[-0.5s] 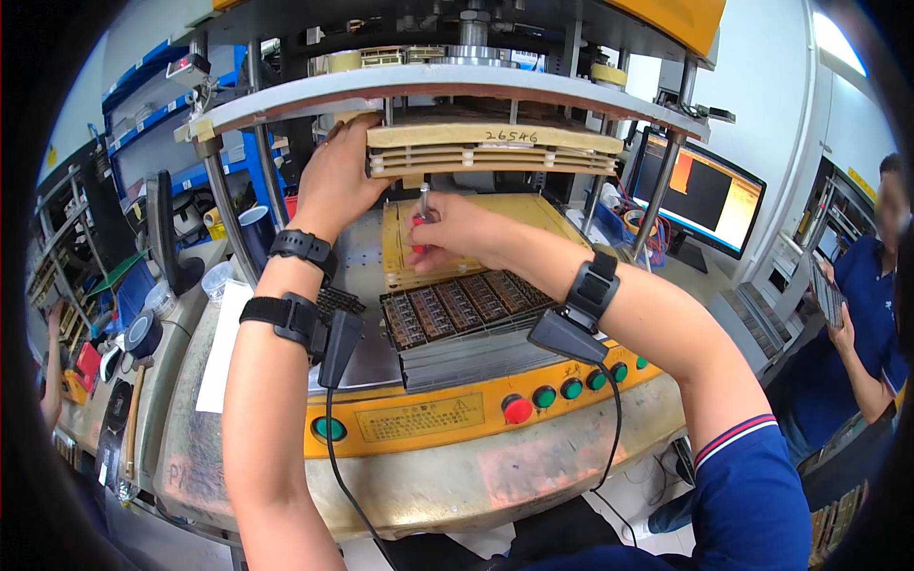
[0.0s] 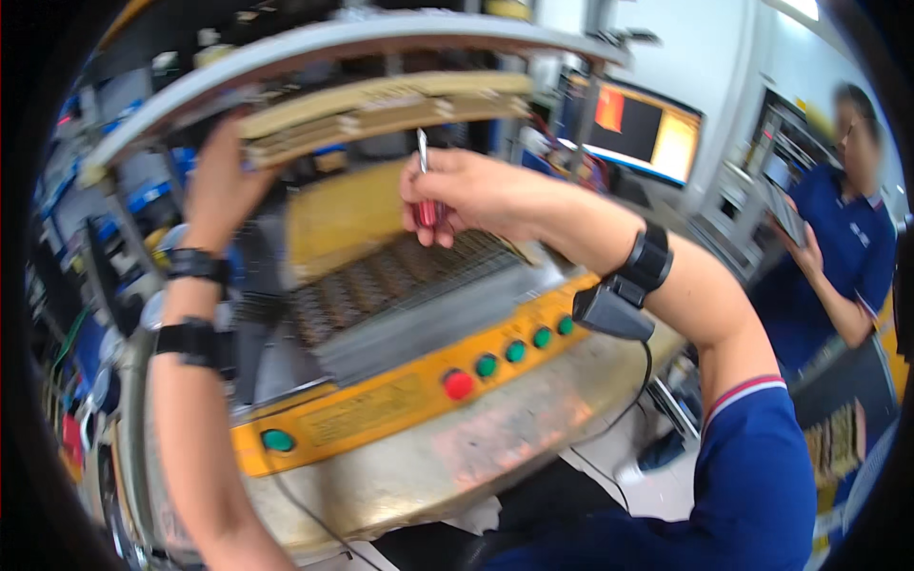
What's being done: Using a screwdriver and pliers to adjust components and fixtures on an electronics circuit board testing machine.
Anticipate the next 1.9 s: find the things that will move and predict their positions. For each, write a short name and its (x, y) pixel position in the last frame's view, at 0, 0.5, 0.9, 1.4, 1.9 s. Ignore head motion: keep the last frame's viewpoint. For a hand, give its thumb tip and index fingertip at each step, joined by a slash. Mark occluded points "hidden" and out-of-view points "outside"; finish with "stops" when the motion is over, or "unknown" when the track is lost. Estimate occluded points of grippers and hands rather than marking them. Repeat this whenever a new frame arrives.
red-handled screwdriver: (426, 193) (579, 344) (592, 339) (505, 166) (429, 124)
left hand: (275, 156)/(252, 115) (237, 155)/(226, 122) (237, 159)/(220, 119) (238, 164)/(216, 119) (201, 171)/(187, 129)
right hand: (407, 194)/(406, 202) (594, 360)/(587, 349) (596, 353)/(589, 335) (498, 169)/(501, 174) (422, 126)/(423, 128)

